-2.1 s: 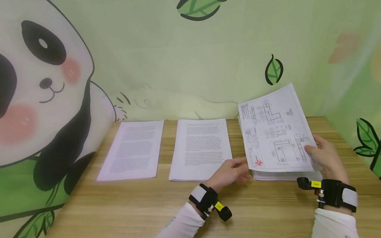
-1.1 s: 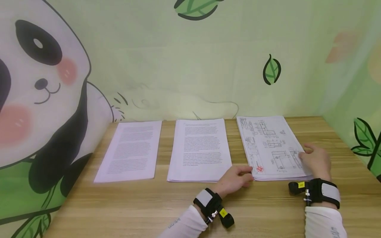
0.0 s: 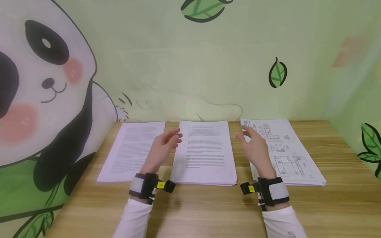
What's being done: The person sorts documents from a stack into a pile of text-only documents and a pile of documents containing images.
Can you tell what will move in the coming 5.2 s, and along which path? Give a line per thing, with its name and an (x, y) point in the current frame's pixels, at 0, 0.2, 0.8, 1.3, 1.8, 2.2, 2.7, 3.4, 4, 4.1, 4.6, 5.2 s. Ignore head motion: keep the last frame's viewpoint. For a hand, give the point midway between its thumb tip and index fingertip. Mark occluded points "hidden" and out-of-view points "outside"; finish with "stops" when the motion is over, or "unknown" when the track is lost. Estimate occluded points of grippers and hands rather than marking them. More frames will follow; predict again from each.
text-only sheet: (133, 150) (133, 150) (133, 150) (133, 150) (139, 150) (143, 150) (147, 149) (155, 130) (199, 134) (202, 136) (207, 149) (204, 151)
left hand: (179, 132) (160, 132) (124, 141) (124, 149) (124, 151) (126, 150) (130, 148) (133, 136) (173, 133) (177, 135) (182, 147) (178, 150)
right hand: (234, 128) (216, 129) (173, 143) (156, 156) (160, 154) (160, 153) (169, 153) (180, 140) (216, 138) (220, 140) (226, 151) (222, 151)

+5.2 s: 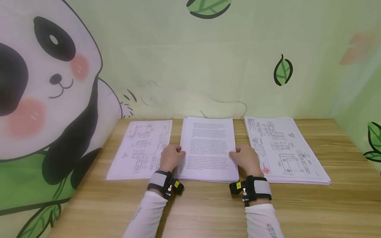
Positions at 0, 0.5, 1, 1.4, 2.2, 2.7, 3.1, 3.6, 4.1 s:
technical drawing sheet without red stamp: (142, 149) (142, 149) (142, 149) (142, 149) (144, 149) (146, 147) (149, 146) (151, 138) (170, 125)
left hand: (181, 147) (170, 138) (146, 139) (129, 148) (128, 147) (134, 149) (133, 147) (135, 143) (148, 132)
right hand: (226, 149) (215, 133) (181, 138) (165, 150) (167, 147) (159, 151) (166, 151) (171, 146) (194, 136)

